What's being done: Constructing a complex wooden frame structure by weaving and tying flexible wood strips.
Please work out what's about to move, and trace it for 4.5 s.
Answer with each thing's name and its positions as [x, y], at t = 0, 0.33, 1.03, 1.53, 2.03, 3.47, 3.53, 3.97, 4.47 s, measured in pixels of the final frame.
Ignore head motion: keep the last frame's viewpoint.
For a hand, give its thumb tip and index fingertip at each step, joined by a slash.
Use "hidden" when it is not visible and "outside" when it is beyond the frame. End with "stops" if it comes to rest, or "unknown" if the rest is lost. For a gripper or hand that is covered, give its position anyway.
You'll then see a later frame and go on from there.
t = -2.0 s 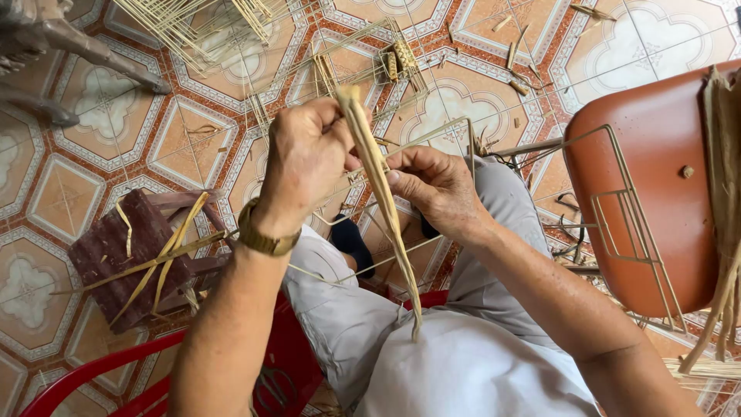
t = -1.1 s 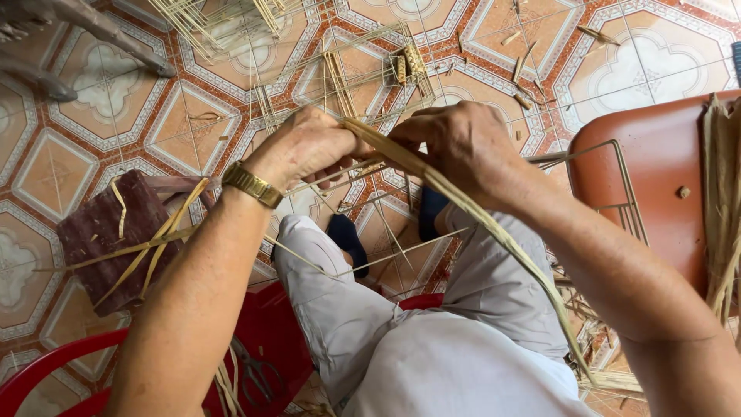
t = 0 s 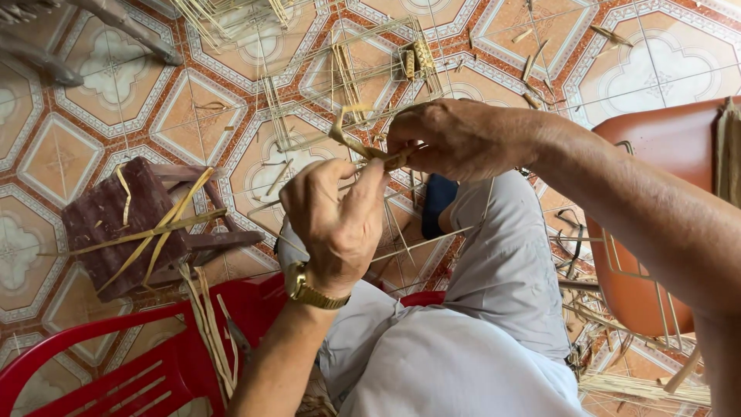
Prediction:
rectangular wire frame: [386, 206] [393, 209] [396, 209] [403, 204] [379, 212] [381, 215] [377, 219] [383, 216] [367, 218]
long flat dried fiber strip: [342, 133] [353, 100] [342, 130] [308, 147] [426, 234] [418, 227] [426, 228] [365, 267] [405, 261]
left hand: [380, 180]/[378, 163] [388, 173]/[391, 163] [395, 173]/[384, 169] [416, 202]/[400, 204] [462, 314]/[445, 285] [430, 239]/[433, 241] [443, 251]/[446, 254] [291, 203]/[287, 193] [407, 194]/[411, 191]
right hand: [403, 160]/[397, 159] [419, 165]/[397, 157] [410, 158]/[413, 150] [406, 152]/[408, 149] [412, 167]/[401, 153] [389, 189]/[388, 166] [396, 186]/[394, 162] [403, 166]/[411, 163] [393, 185]/[410, 176]

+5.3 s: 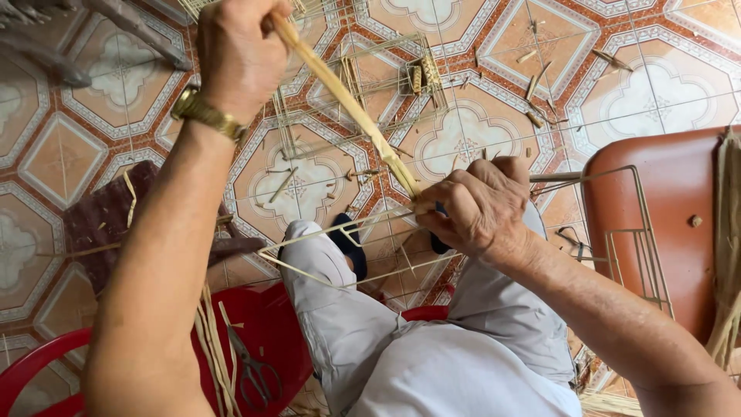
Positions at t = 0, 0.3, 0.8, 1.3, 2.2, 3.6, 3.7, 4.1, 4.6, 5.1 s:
long flat dried fiber strip: [353, 110] [348, 94] [364, 169] [341, 189] [389, 159] [354, 99] [347, 99] [393, 161] [395, 160] [333, 94]
left hand: [291, 17]/[291, 20] outside [330, 153]/[333, 155] [309, 165]/[322, 159] [385, 219]/[404, 208] [381, 119]/[375, 113] [367, 112]/[343, 76] [387, 139]/[386, 126] [379, 147]/[390, 128] [274, 93]/[270, 84]
right hand: [410, 200]/[428, 202] [409, 206]/[427, 205] [420, 206]/[438, 207] [422, 202]/[440, 211] [401, 209]/[420, 187] [398, 211]/[420, 198] [397, 217]/[418, 197] [403, 212]/[417, 190] [409, 208]/[425, 193] [409, 210]/[425, 195]

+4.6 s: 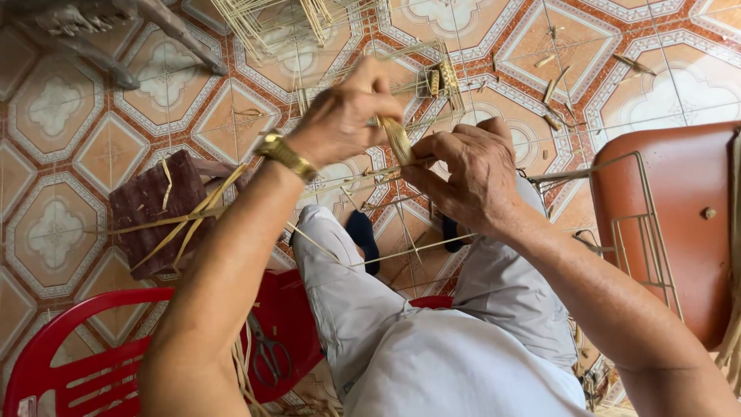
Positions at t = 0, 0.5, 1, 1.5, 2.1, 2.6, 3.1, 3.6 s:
long flat dried fiber strip: [394, 133] [338, 71] [363, 64] [354, 97] [452, 255] [444, 256] [442, 257] [440, 244]
left hand: [381, 126]/[391, 106] [286, 74]/[282, 67] [346, 93]/[345, 94] [364, 190]/[367, 142] [515, 358]/[518, 357] [482, 334]/[493, 339] [337, 246]/[309, 186] [389, 189]/[406, 186]
right hand: [405, 175]/[419, 160] [405, 176]/[420, 161] [402, 179]/[422, 164] [404, 160]/[423, 152] [399, 138]/[404, 131] [403, 185]/[400, 156] [400, 174]/[419, 154] [392, 185]/[403, 159]

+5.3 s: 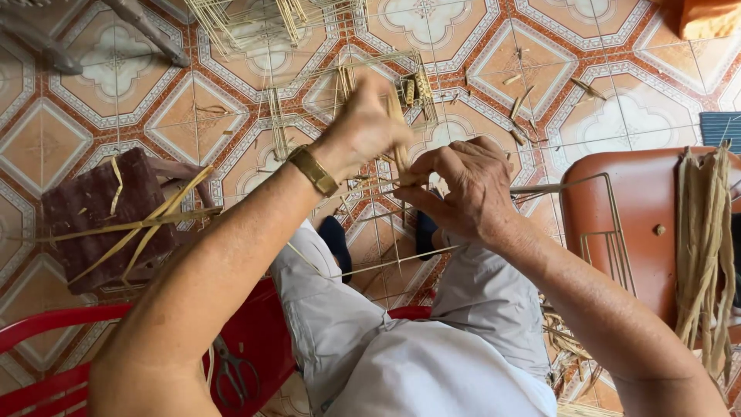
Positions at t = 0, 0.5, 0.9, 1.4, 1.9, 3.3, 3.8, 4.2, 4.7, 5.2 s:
rectangular wire frame: [391, 218] [393, 219] [395, 219] [398, 222] [402, 226] [407, 220] stops
long flat dried fiber strip: [397, 127] [338, 103] [355, 159] [387, 198] [454, 250] [401, 79] [370, 103] [384, 65] [390, 72] [391, 96]
left hand: [406, 135]/[393, 90] outside/[267, 21] [331, 130]/[338, 139] [344, 209]/[387, 185] [447, 240]/[439, 225] unknown
right hand: [397, 197]/[419, 175] [403, 196]/[424, 174] [405, 194]/[429, 176] [409, 194]/[429, 173] [414, 187]/[427, 168] [408, 186]/[431, 181] [413, 187]/[429, 182] [418, 183]/[428, 179] [417, 185]/[432, 182] [415, 174]/[432, 173]

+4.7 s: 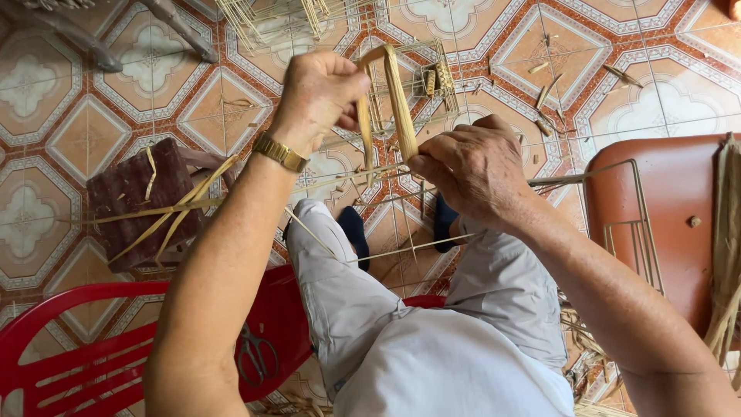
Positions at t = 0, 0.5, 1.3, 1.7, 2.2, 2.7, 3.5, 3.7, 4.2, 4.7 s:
rectangular wire frame: [401, 202] [401, 202] [392, 198] [395, 195] [396, 199] [395, 200] [394, 188] [389, 187] stops
long flat dried fiber strip: [387, 56] [386, 79] [358, 76] [430, 221] [430, 218] [439, 214] [415, 222] [383, 123] [365, 75] [345, 80]
left hand: [366, 80]/[361, 75] [378, 183]/[391, 151] [387, 171]/[387, 153] [476, 317]/[474, 314] [453, 311]/[452, 290] [373, 162]/[388, 130] [396, 165]/[392, 155] [378, 107]/[378, 116] [359, 33]/[357, 28] outside/[306, 16]
right hand: [412, 167]/[428, 165] [411, 157]/[429, 157] [403, 133]/[412, 131] [412, 126]/[415, 123] [405, 157]/[428, 138] [401, 159]/[421, 116] [424, 177]/[423, 148] [419, 164]/[422, 148] [397, 148]/[397, 144] [395, 152]/[404, 136]

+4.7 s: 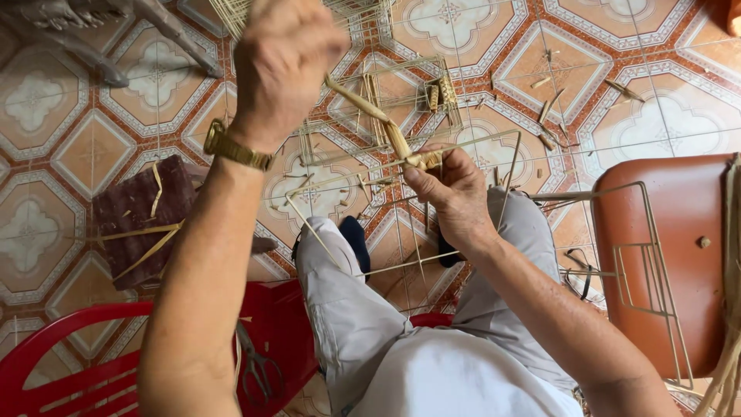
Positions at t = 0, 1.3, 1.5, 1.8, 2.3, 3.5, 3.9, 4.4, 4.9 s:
long flat dried fiber strip: [361, 104] [390, 133] [437, 219] [379, 109] [341, 102] [368, 98] [357, 85] [366, 102] [361, 103]
left hand: [321, 24]/[324, 43] [390, 185]/[402, 175] [459, 260]/[474, 249] [358, 13]/[365, 15] [391, 148]/[386, 149] [337, 65]/[357, 45] [325, 67]/[327, 64] [374, 145]/[367, 130] [374, 137]/[347, 101]
right hand: [410, 175]/[418, 158] [438, 151]/[426, 155] [435, 149]/[426, 154] [429, 154]/[421, 159] [455, 140]/[414, 148] [408, 173]/[409, 160] stops

